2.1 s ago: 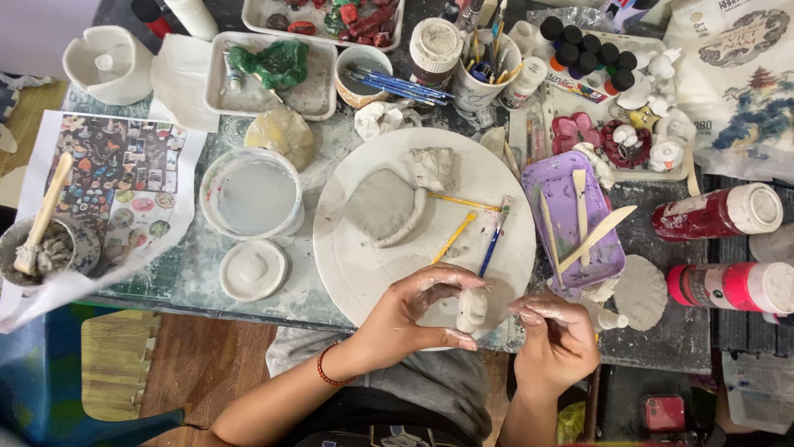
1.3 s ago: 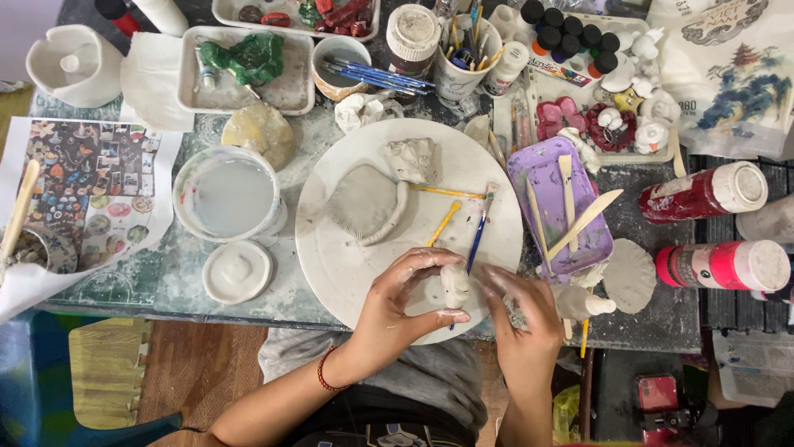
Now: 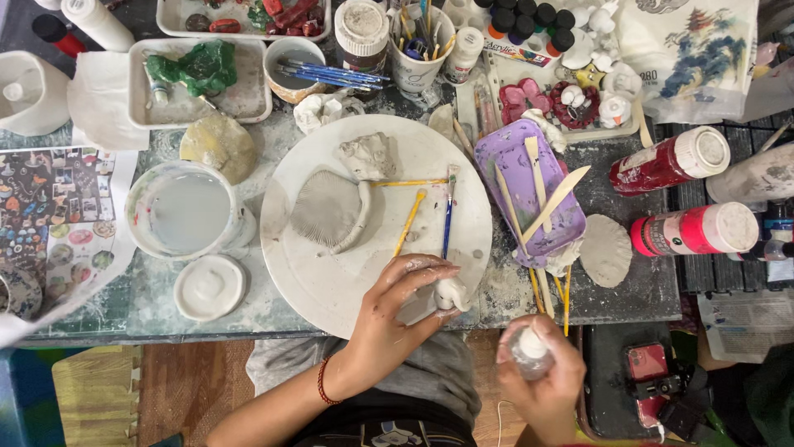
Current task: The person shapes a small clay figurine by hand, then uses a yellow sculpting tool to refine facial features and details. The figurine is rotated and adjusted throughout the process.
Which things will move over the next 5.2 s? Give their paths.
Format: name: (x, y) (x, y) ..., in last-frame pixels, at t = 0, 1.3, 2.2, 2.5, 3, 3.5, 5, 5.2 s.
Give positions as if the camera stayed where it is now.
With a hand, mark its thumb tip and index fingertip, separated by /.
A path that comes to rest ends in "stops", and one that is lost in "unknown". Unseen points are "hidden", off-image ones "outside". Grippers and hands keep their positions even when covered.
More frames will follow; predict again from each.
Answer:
small clay figurine: (450, 294) (390, 271) (404, 295) (420, 298) (426, 306) (426, 314) stops
yellow sculpting tool: (407, 225) (407, 225) (426, 231) (533, 257) (506, 275) (505, 291) (506, 289) (500, 286)
small clear spray bottle: (530, 350) (526, 292) stops
left hand: (453, 316)/(454, 270) (412, 304)/(388, 246) (421, 332)/(405, 267) (425, 342)/(425, 269) (424, 349)/(435, 279) (420, 352)/(438, 288) stops
right hand: (499, 357)/(542, 329) (528, 299)/(593, 320) (449, 220)/(448, 202) (502, 255)/(503, 250) (498, 282)/(497, 273) (493, 297)/(494, 290) (490, 298)/(490, 293) (482, 293)/(485, 290)

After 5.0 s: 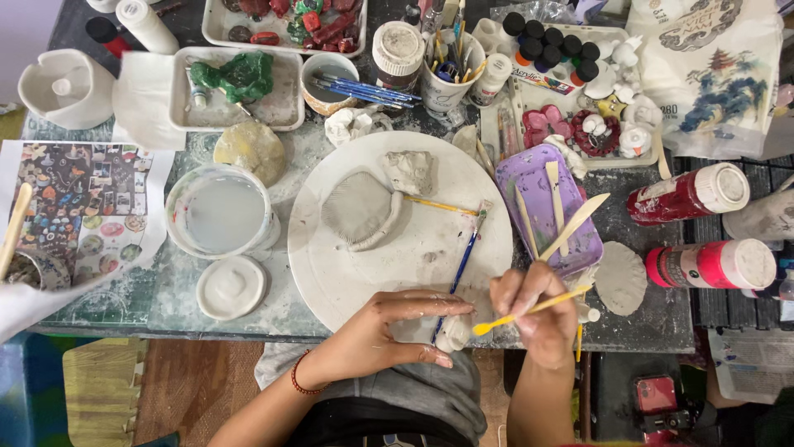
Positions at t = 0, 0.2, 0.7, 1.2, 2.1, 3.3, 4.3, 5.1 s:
small clay figurine: (455, 333) (452, 333) (449, 335) (449, 334) (434, 299) (398, 270) (426, 281) (425, 279)
yellow sculpting tool: (533, 309) (527, 305) (517, 322) (530, 319) (468, 246) (438, 237) stops
small clear spray bottle: (583, 313) (583, 313) (583, 313) (583, 313) (583, 313) (583, 313) (563, 311) (513, 344)
left hand: (445, 370)/(467, 311) (444, 367)/(466, 308) (444, 371)/(465, 314) (442, 370)/(462, 315) (439, 336)/(441, 276) (417, 302)/(400, 245) (440, 313)/(425, 255) (440, 309)/(425, 251)
right hand: (519, 317)/(518, 312) (511, 311)/(513, 308) (508, 326)/(511, 322) (516, 322)/(516, 319) (461, 253)/(462, 229) (488, 292)/(497, 282) (543, 303)/(618, 313) (482, 339)/(501, 297)

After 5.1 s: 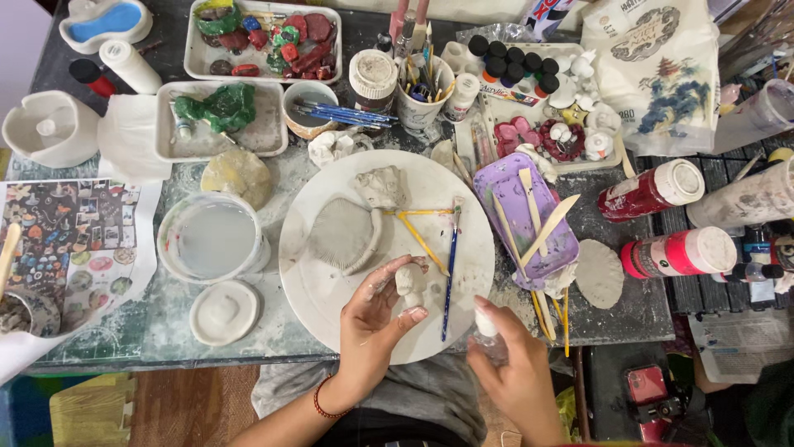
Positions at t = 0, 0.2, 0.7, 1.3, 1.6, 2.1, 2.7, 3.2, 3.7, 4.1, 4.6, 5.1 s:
small clay figurine: (409, 287) (409, 285) (408, 287) (422, 297) (422, 308) (440, 315) (444, 317) (449, 320) (417, 315) (395, 295) (441, 248) (445, 267)
yellow sculpting tool: (423, 243) (423, 243) (423, 243) (423, 243) (423, 243) (423, 243) (423, 243) (423, 243) (423, 243) (417, 234) (660, 252) (594, 259)
small clear spray bottle: (490, 337) (501, 336) (540, 326) (544, 303) (544, 303) (544, 303) (544, 303) (544, 303) (544, 303) (544, 303) hidden hidden
left hand: (425, 314)/(408, 260) (424, 315)/(406, 260) (423, 316)/(407, 261) (436, 328)/(416, 274) (440, 340)/(420, 286) (449, 346)/(437, 291) (450, 349)/(447, 292) (451, 350)/(451, 296) (435, 346)/(415, 289) (397, 329)/(390, 265) (425, 284)/(441, 207) (430, 307)/(454, 240)
right hand: (468, 342)/(482, 298) (481, 340)/(492, 299) (508, 319)/(563, 302) (452, 316)/(460, 297) (439, 313)/(441, 294) (461, 326)/(469, 312) (469, 344)/(458, 318) (483, 328)/(486, 302) (456, 278)/(464, 259) (431, 250)/(437, 236) (635, 336)/(636, 247) (603, 251)/(580, 244)

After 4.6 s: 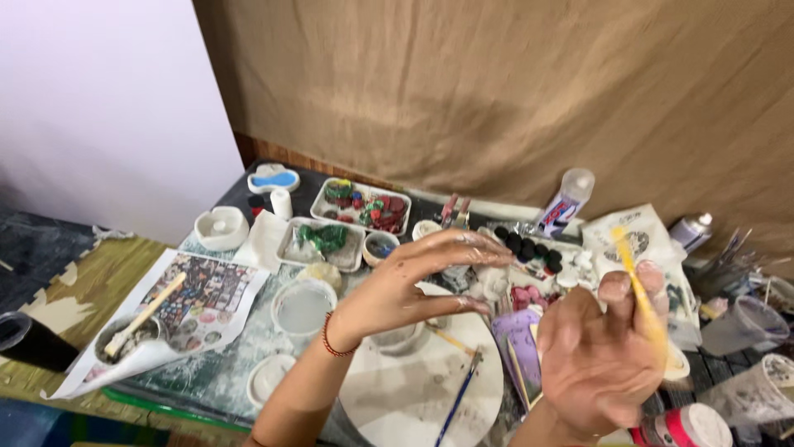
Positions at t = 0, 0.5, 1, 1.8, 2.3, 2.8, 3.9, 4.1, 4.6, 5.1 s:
small clay figurine: (491, 286) (493, 298) (492, 282) (486, 280) (487, 285) (486, 257) (489, 251) (489, 248) (491, 236) (495, 221)
yellow sculpting tool: (641, 296) (602, 306) (585, 292) (584, 275) (619, 262) (596, 287) (589, 295) (588, 282) (611, 289) (520, 320)
left hand: (475, 314)/(495, 254) (478, 329)/(503, 278) (471, 318)/(507, 266) (464, 310)/(509, 263) (461, 313)/(504, 266) (473, 292)/(500, 241) (476, 283)/(497, 234) (478, 278)/(496, 230) (480, 265)/(492, 218) (498, 250)/(481, 205)
right hand: (632, 363)/(633, 302) (610, 307)/(593, 302) (590, 290)/(577, 278) (593, 268)/(580, 265) (609, 253)/(590, 260) (594, 279)/(589, 270) (582, 281)/(589, 268) (583, 275)/(586, 264) (612, 284)/(615, 270) (515, 308)/(545, 326)

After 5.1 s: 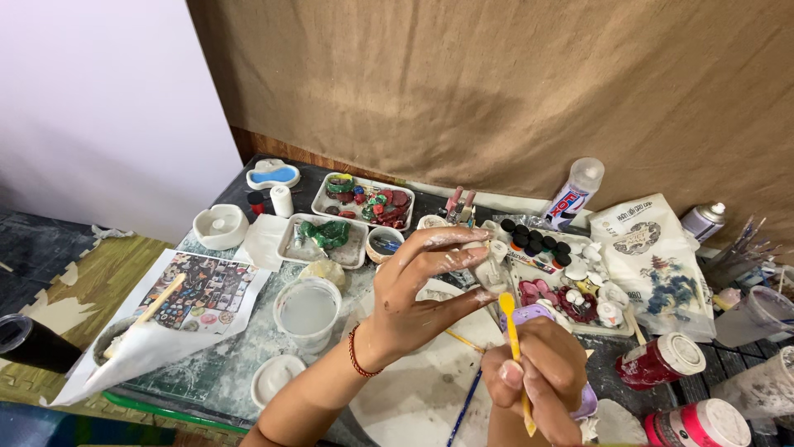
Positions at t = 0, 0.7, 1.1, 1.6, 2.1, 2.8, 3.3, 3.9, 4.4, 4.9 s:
small clay figurine: (491, 268) (487, 264) (489, 265) (491, 267) (490, 267) (492, 261) (491, 256) (494, 288) (487, 298) (482, 306)
yellow sculpting tool: (517, 361) (542, 368) (551, 358) (542, 354) (545, 362) (510, 347) (506, 346) (594, 300) (584, 314) (579, 299)
left hand: (495, 296)/(480, 252) (489, 283)/(478, 249) (488, 284)/(482, 253) (492, 291)/(480, 251) (493, 288)/(481, 246) (494, 288)/(479, 247) (494, 281)/(477, 243) (479, 318)/(508, 269) (465, 329)/(502, 278) (460, 334)/(499, 287)
right hand: (513, 355)/(542, 372) (551, 364)/(576, 371) (560, 350)/(582, 359) (554, 346)/(576, 353) (548, 355)/(571, 367) (508, 346)/(522, 347) (505, 337)/(522, 341) (610, 313)/(597, 302) (583, 316)/(572, 304) (579, 295)/(566, 294)

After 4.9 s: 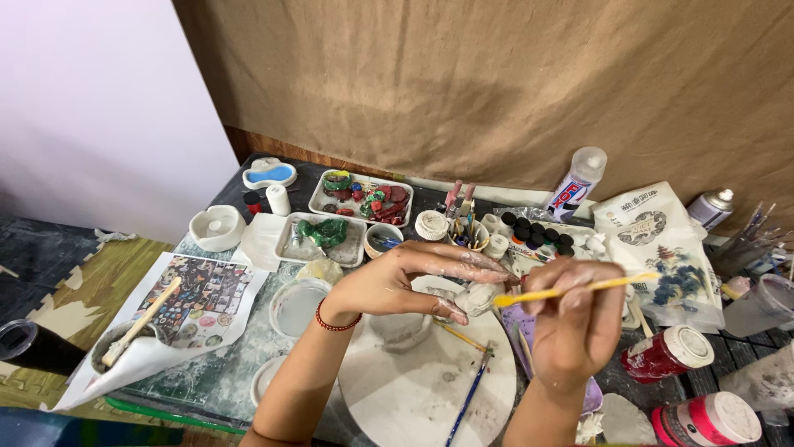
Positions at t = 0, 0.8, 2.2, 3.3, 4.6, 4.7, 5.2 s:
yellow sculpting tool: (576, 288) (569, 298) (571, 294) (552, 291) (575, 282) (585, 278) (563, 295)
right hand: (575, 285)/(563, 284) (573, 294)/(568, 292) (572, 293)/(561, 293) (565, 288)/(555, 289) (578, 284)/(567, 286) (590, 284)/(576, 288) (563, 296)/(555, 291)

